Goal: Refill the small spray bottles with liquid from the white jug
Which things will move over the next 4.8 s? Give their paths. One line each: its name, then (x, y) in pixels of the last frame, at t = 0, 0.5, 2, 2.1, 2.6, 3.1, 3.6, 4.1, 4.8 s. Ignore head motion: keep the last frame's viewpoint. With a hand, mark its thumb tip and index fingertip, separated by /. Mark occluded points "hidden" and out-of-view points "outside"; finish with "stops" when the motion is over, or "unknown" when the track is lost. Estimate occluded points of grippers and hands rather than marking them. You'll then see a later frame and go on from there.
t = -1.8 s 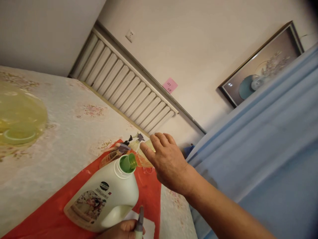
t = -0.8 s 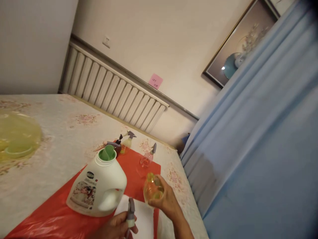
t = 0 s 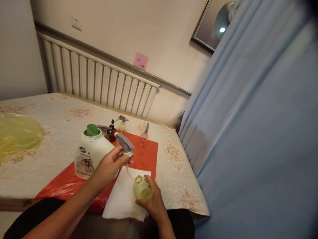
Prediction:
yellow translucent spray bottle: (142, 189) (141, 191) (135, 196) (134, 195) (134, 188) (133, 191) (133, 192) (132, 191) (130, 190)
grey trigger spray head of the yellow bottle: (125, 144) (129, 145) (136, 167) (136, 166) (138, 169) (139, 172) (139, 176) stops
left hand: (131, 154)/(131, 150) (134, 156)/(134, 152) (137, 176)/(140, 171) (137, 176)/(140, 171) (139, 178)/(141, 173) (137, 183)/(139, 175) (136, 186)/(139, 177) stops
right hand: (138, 203)/(145, 175) (138, 207)/(145, 177) (130, 207)/(139, 176) (130, 204)/(139, 175) (131, 194)/(134, 174) (136, 181)/(134, 172) (134, 182)/(136, 178) (135, 183)/(133, 173) (134, 181)/(135, 178)

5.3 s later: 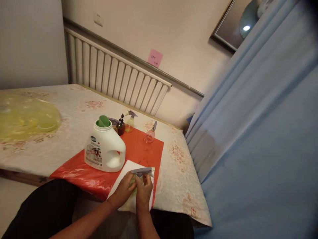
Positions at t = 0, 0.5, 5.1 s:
yellow translucent spray bottle: (134, 184) (134, 184) (127, 134)
grey trigger spray head of the yellow bottle: (142, 172) (143, 171) (133, 124)
pink translucent spray bottle: (150, 137) (150, 137) (159, 134)
grey trigger spray head of the pink bottle: (155, 126) (155, 126) (169, 125)
right hand: (138, 176)/(139, 171) (138, 177)/(136, 176) (156, 132)/(162, 132)

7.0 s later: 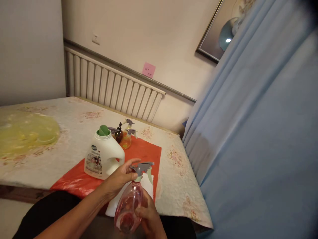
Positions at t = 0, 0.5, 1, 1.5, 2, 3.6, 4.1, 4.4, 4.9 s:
pink translucent spray bottle: (130, 208) (130, 210) (133, 209) (132, 209) (132, 210) (127, 137) (119, 132) (116, 131) (115, 130)
grey trigger spray head of the pink bottle: (143, 169) (140, 170) (139, 171) (140, 162) (132, 151) (136, 169) (134, 170) (133, 171) (132, 172)
left hand: (140, 175)/(141, 161) (139, 179)/(143, 175) (140, 183)/(144, 176) (143, 173)/(143, 169) (137, 161)/(138, 154) (136, 175)/(137, 175) unknown
right hand: (136, 214)/(133, 188) (136, 216)/(135, 184) (135, 218)/(135, 185) (133, 219)/(136, 186) (132, 221)/(137, 188) (128, 146)/(127, 128) (123, 140)/(117, 124) (122, 137)/(114, 123) (122, 134)/(113, 122)

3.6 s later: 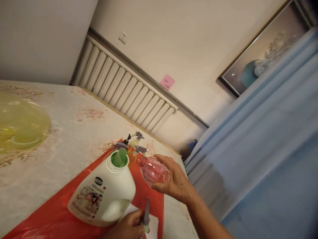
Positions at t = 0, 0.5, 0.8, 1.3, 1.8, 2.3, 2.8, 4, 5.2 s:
pink translucent spray bottle: (154, 171) (145, 162) (142, 160) (142, 158) (141, 156) (139, 154) (136, 153) outside outside
grey trigger spray head of the pink bottle: (147, 215) (144, 217) (143, 218) (141, 220) (141, 219) (141, 219) (141, 219) (147, 215) (173, 236)
right hand: (153, 187)/(154, 156) (148, 176)/(143, 148) (149, 171)/(140, 147) (151, 167)/(140, 145) (153, 163)/(140, 145) (152, 158)/(136, 143) (152, 160)/(133, 142) outside/(168, 214) outside

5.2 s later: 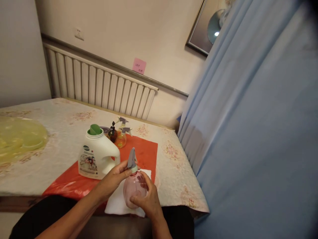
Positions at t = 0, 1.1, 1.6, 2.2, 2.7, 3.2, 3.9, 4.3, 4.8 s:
pink translucent spray bottle: (135, 190) (133, 197) (131, 197) (130, 200) stops
grey trigger spray head of the pink bottle: (132, 161) (138, 162) (137, 162) (138, 162) (136, 161) (137, 162) (138, 162) stops
right hand: (133, 200)/(140, 171) (132, 205)/(138, 177) (134, 205)/(136, 179) (136, 205)/(133, 181) (136, 203)/(134, 181) stops

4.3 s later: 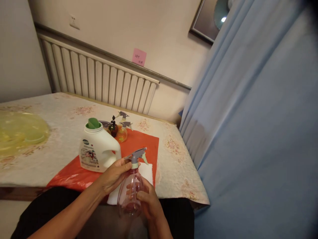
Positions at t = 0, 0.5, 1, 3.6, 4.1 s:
pink translucent spray bottle: (131, 194) (131, 194) (132, 194) (118, 141) (118, 140)
grey trigger spray head of the pink bottle: (138, 156) (138, 157) (139, 157) (121, 132) (121, 132)
right hand: (136, 196)/(135, 175) (137, 195)/(136, 175) (138, 195)/(136, 175) (113, 147)/(122, 136) (127, 152)/(126, 151)

